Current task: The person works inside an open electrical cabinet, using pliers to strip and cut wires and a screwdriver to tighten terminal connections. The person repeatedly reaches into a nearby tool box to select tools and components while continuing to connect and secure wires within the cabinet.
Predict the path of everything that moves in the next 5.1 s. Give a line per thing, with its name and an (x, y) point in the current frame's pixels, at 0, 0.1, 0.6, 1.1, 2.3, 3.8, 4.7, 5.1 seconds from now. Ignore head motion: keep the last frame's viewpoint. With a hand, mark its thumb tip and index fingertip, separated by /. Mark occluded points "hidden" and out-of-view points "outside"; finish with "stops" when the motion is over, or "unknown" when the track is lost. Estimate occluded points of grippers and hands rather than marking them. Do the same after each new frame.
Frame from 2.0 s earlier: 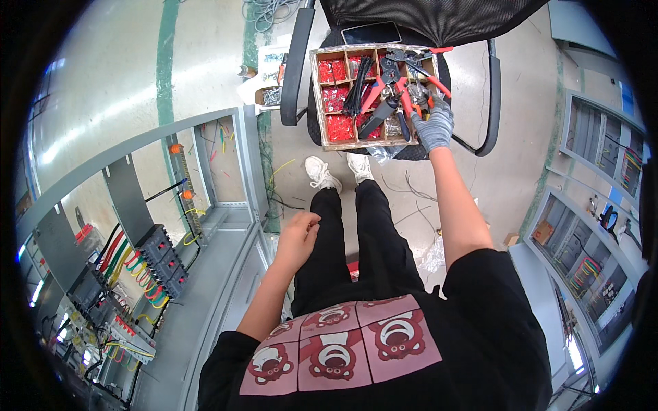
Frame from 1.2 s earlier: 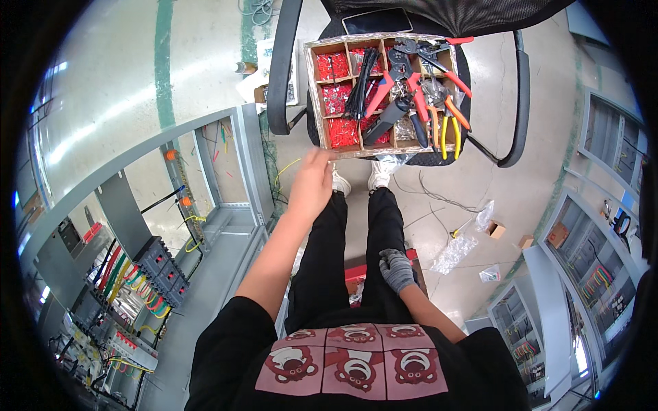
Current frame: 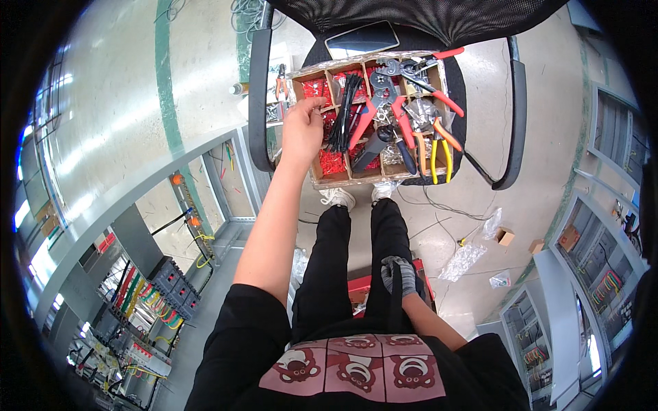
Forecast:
red-handled ferrule crimper: (385, 101) (385, 101) (385, 101) (385, 101) (385, 101) (357, 69) outside outside
handful of red ferrules: hidden hidden hidden hidden hidden hidden (155, 376) (196, 389)
left hand: (316, 110)/(321, 103) (320, 112)/(328, 108) (314, 97)/(316, 90) (316, 94)/(319, 90) (346, 101)/(353, 99) (344, 95)/(318, 93) (115, 355)/(100, 356) (148, 369)/(126, 371)
right hand: (386, 268)/(385, 262) (386, 268)/(385, 262) (386, 268)/(385, 262) (386, 267)/(385, 262) (384, 265)/(383, 261) (422, 217)/(418, 213) (173, 394)/(159, 373) (194, 383)/(174, 367)

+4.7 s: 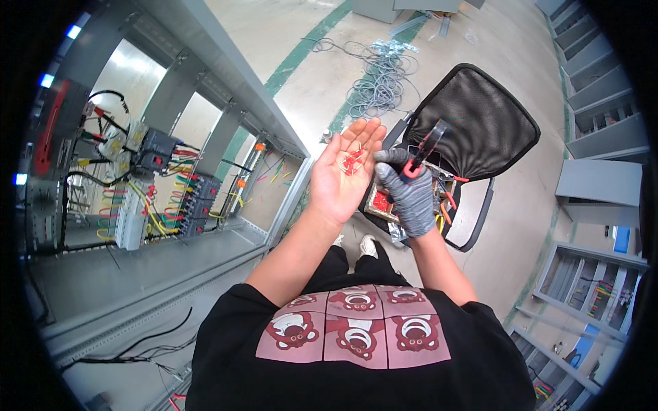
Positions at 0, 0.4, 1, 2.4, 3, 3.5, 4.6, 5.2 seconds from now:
red-handled ferrule crimper: (422, 156) (422, 161) (452, 150) (92, 148) (89, 159) (92, 151) (111, 178) (116, 175)
handful of red ferrules: (353, 161) (376, 182) hidden hidden hidden hidden hidden hidden
left hand: (338, 134)/(360, 123) (359, 155)/(383, 139) (320, 189)/(335, 185) (92, 209)/(91, 208) (92, 208)/(91, 206) (92, 204)/(94, 201) (87, 210)/(89, 209) (85, 210)/(89, 209)
right hand: (379, 168)/(380, 158) (388, 175)/(394, 162) (392, 171)/(393, 161) (95, 185)/(96, 178) (93, 193)/(94, 186) (102, 191)/(102, 180) (119, 204)/(129, 191) (126, 199)/(128, 184)

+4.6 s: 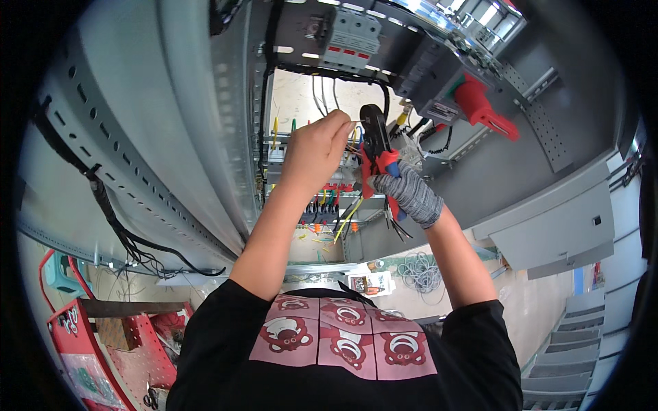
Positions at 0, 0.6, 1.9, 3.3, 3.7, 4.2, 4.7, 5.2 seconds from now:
red-handled ferrule crimper: (378, 149) (372, 149) (368, 204) (423, 172) (436, 156) (421, 131) (420, 132) (409, 130)
left hand: (350, 126)/(345, 124) (350, 124)/(346, 124) (341, 194)/(364, 203) (339, 143)/(346, 126) (342, 144)/(341, 136) (352, 136)/(351, 130) stops
right hand: (370, 179)/(372, 178) (364, 178)/(367, 167) (354, 225)/(358, 208) (391, 184)/(384, 177) (395, 160)/(401, 149) (379, 138)/(382, 131) (379, 134)/(383, 129) (371, 136)/(376, 130)

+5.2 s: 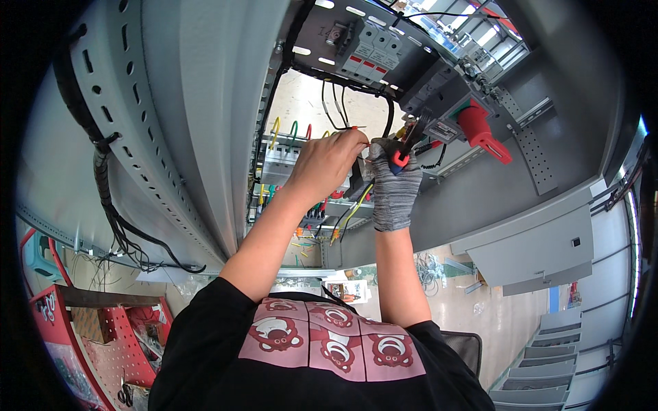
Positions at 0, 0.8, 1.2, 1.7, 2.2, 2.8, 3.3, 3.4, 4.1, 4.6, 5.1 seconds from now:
red-handled ferrule crimper: (409, 146) (375, 285) (393, 197) (375, 163) (370, 161) (435, 213) (367, 229) (361, 228) (411, 219) (438, 206) (418, 178)
left hand: (359, 148)/(359, 141) (356, 145)/(354, 143) (356, 143)/(353, 141) (351, 142)/(349, 141) (356, 142)/(352, 140) (332, 169)/(337, 160) (355, 223)/(360, 224) (354, 223)/(358, 223) (370, 214)/(370, 226) (345, 173)/(346, 168) (345, 162)/(356, 153)
right hand: (373, 148)/(377, 142) (374, 301)/(363, 282) (381, 221)/(377, 208) (365, 190)/(366, 183) (363, 187)/(371, 168) (408, 217)/(422, 205) (353, 244)/(361, 230) (349, 248)/(358, 228) (374, 224)/(375, 218) (397, 207)/(402, 202) (387, 185)/(390, 179)

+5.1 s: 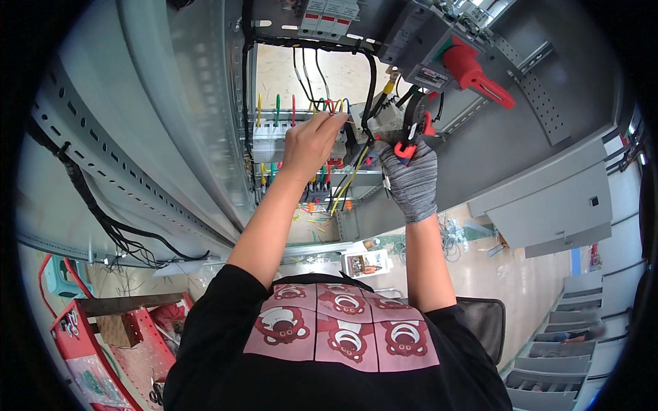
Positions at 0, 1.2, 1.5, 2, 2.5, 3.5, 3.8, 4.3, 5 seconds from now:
red-handled ferrule crimper: (413, 134) (389, 108) (387, 103) (387, 108) (390, 245) (371, 135) (366, 135) (363, 130) (420, 215)
left hand: (335, 127)/(344, 116) (340, 122)/(344, 114) (340, 122)/(344, 115) (350, 123)/(348, 118) (346, 121)/(342, 118) (356, 112)/(349, 116) (357, 113)/(349, 117) (356, 116)/(347, 118) (309, 167)/(325, 162)
right hand: (381, 145)/(384, 139) (371, 135)/(381, 123) (365, 132)/(376, 121) (372, 137)/(384, 125) (384, 262)/(394, 254) (359, 151)/(353, 153) (355, 153)/(354, 155) (352, 144)/(356, 138) (404, 224)/(397, 222)

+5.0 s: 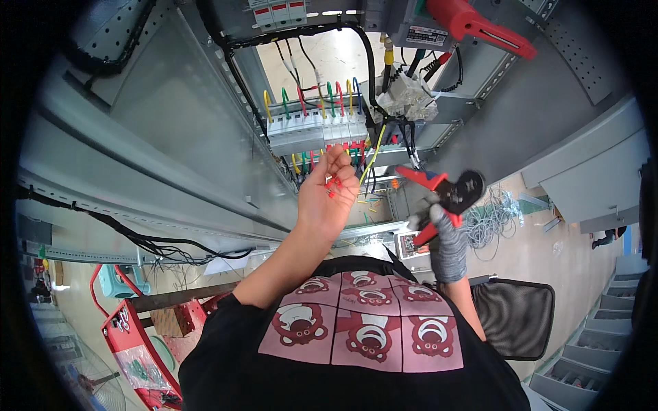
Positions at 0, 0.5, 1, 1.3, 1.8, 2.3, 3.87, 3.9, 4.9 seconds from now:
red-handled ferrule crimper: (450, 195) (384, 189) (366, 188) (442, 149) hidden hidden hidden hidden (427, 224)
handful of red ferrules: (333, 186) (353, 193) hidden hidden hidden hidden hidden hidden hidden
left hand: (324, 155)/(339, 148) (337, 164)/(360, 145) (357, 169)/(379, 153) (337, 158)/(346, 167) outside outside outside outside outside
right hand: (431, 208)/(426, 204) (382, 200)/(381, 180) (383, 202)/(376, 180) (421, 166)/(420, 156) unknown

